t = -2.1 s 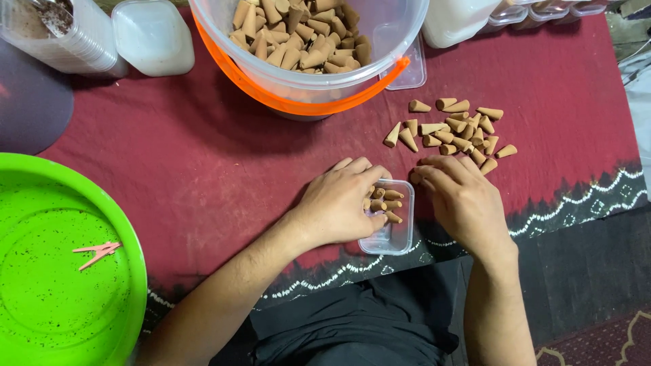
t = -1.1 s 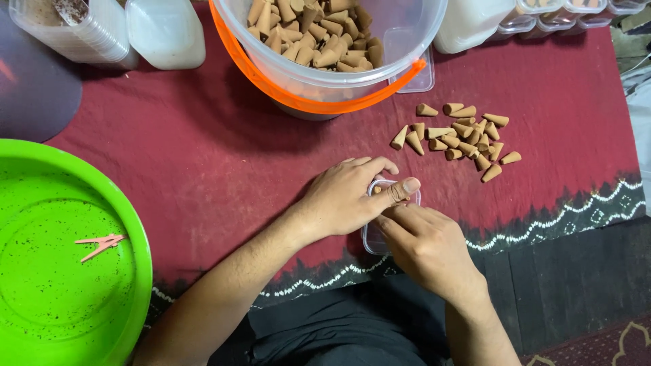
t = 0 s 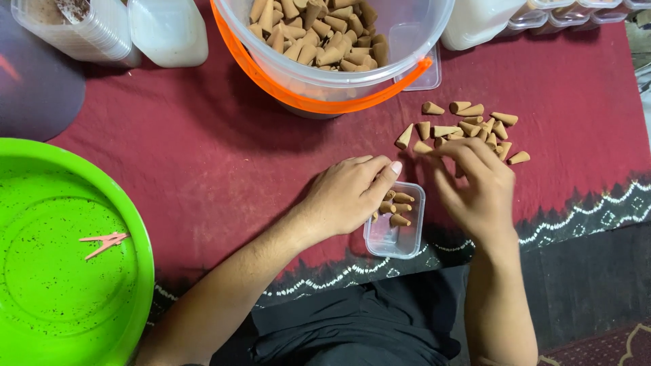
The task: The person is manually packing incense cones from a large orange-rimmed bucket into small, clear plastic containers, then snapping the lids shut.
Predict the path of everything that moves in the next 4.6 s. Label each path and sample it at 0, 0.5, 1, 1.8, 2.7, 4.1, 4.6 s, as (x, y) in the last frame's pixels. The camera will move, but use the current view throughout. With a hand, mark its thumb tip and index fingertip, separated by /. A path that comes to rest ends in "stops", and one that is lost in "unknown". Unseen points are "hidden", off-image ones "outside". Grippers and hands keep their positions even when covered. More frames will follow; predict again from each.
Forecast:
brown incense cone: (423, 148) (389, 220) stops
brown incense cone: (423, 130) (423, 130) (423, 130) (422, 128) (413, 228) (390, 231) (390, 231)
brown incense cone: (461, 153) (461, 153) (461, 153) (461, 153) (461, 153) (457, 160) (461, 177)
left hand: (393, 171)/(387, 189) (398, 167)/(384, 187) (397, 171)/(392, 184) (401, 169)/(394, 180) (405, 168)/(389, 188) stops
right hand: (433, 159)/(431, 154) (398, 231)/(405, 225) (400, 226)/(398, 225) (420, 139)/(428, 132) (420, 246)/(420, 234) (457, 155)/(455, 153) (455, 185)/(460, 173)

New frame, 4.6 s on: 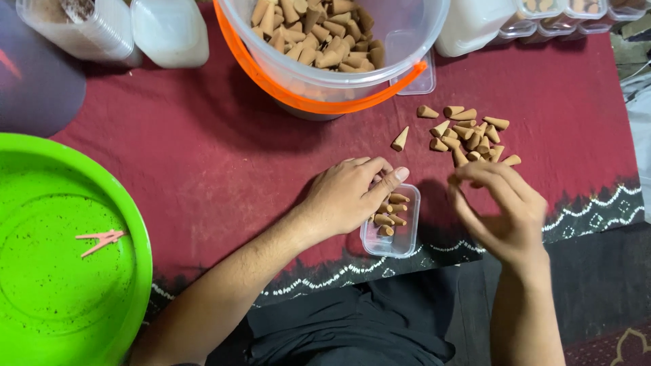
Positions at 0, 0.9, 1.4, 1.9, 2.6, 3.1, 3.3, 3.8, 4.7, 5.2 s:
brown incense cone: (455, 179) (399, 212) (371, 229) stops
brown incense cone: (459, 157) (459, 157) (459, 157) (457, 160) (383, 230) (386, 240) (384, 244) (377, 239) stops
right hand: (449, 186)/(454, 175) (390, 237)/(374, 229) (474, 171)/(482, 158) (461, 160)/(464, 159) (390, 251)/(373, 242) (416, 237)/(386, 237) (420, 243)/(382, 244) (400, 241)/(372, 236) (438, 234)/(420, 222) (462, 192)/(483, 166)

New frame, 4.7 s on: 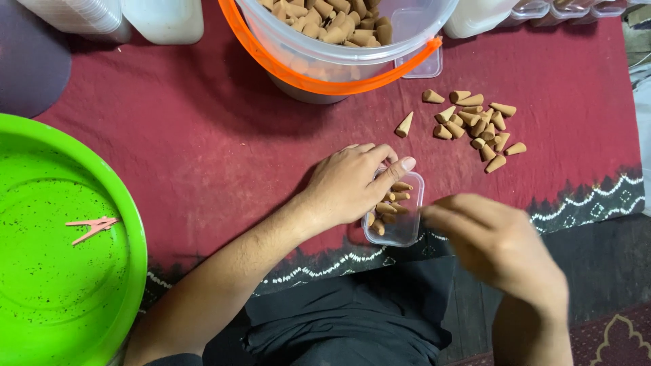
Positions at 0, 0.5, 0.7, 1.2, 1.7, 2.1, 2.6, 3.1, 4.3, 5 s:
brown incense cone: (486, 153) (486, 153) (491, 155) (487, 197) (404, 230) (395, 230) (396, 231) (396, 231) hidden hidden
brown incense cone: (495, 164) (495, 164) (495, 164) (495, 164) (495, 164) (495, 164) (495, 164) (503, 162) (377, 215) (377, 222)
right hand: (443, 223)/(425, 211) (467, 181)/(490, 155) (480, 163)/(497, 152) (481, 209)/(487, 186) (409, 235)/(408, 232) (416, 231)/(403, 231) (490, 189)/(493, 183) (491, 163)/(508, 161) (398, 227)/(380, 221) (392, 227)/(379, 220)

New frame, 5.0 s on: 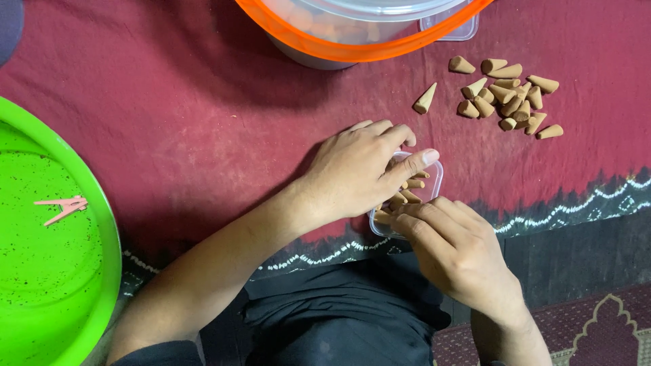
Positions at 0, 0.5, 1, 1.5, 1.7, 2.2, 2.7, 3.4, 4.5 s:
brown incense cone: (384, 218) (410, 217) (402, 211) (398, 208) (398, 208) (409, 210) (430, 220) (417, 213) (399, 211)
left hand: (432, 159)/(405, 156) (382, 213)/(412, 156) (388, 212)/(418, 150) (388, 211)/(418, 150) (388, 215)/(417, 148) (388, 215)/(403, 171) (399, 207)/(385, 198) (410, 194)/(404, 186) (409, 173)/(414, 170)
right hand: (401, 222)/(386, 213) (427, 224)/(432, 225) (417, 215)/(420, 218) (402, 213)/(403, 213) (400, 210)/(406, 215) (418, 219)/(426, 221) (447, 234)/(452, 232) (434, 228)/(439, 224) (404, 220)/(403, 215)

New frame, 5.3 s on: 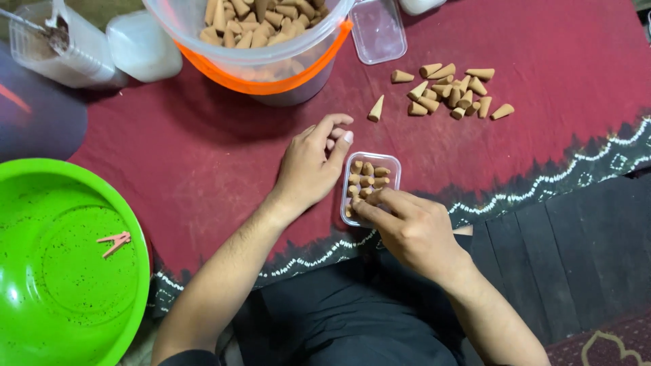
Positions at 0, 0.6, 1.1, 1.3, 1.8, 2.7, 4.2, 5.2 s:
pale tan incense cone: (376, 109) (378, 131) (380, 153) (361, 162) (355, 162) stops
brown incense cone: (428, 104) (428, 104) (428, 104) (428, 104) (428, 104) (428, 105) (371, 161) (371, 160)
left hand: (348, 137)/(352, 123) (348, 131)/(353, 122) (351, 119)/(355, 115) (348, 120)/(354, 115) (349, 123)/(354, 118) stops
right hand: (382, 208)/(359, 208) (382, 117)/(369, 110) (384, 163)/(387, 159) (366, 164)/(366, 164) (377, 156)/(372, 155) (422, 115)/(420, 95) (379, 150)/(378, 162) (371, 150)/(373, 162)

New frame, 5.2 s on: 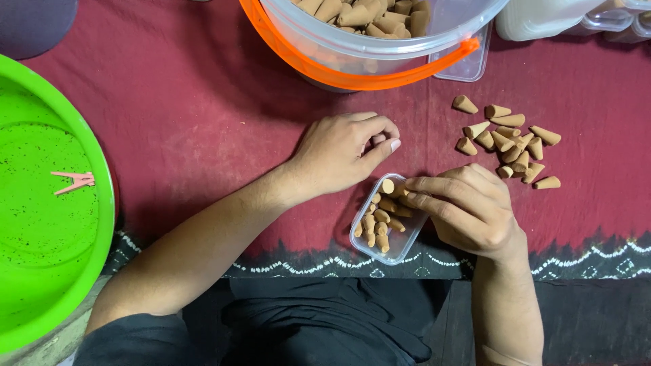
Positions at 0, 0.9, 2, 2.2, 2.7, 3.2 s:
brown incense cone: (501, 141) (501, 141) (453, 185) (404, 202) (393, 198) (393, 198)
right hand: (414, 187)/(410, 200) (429, 209)/(419, 201) (465, 193)/(475, 190) (411, 213)/(418, 209) (461, 204)/(471, 204) (516, 169)/(536, 160)

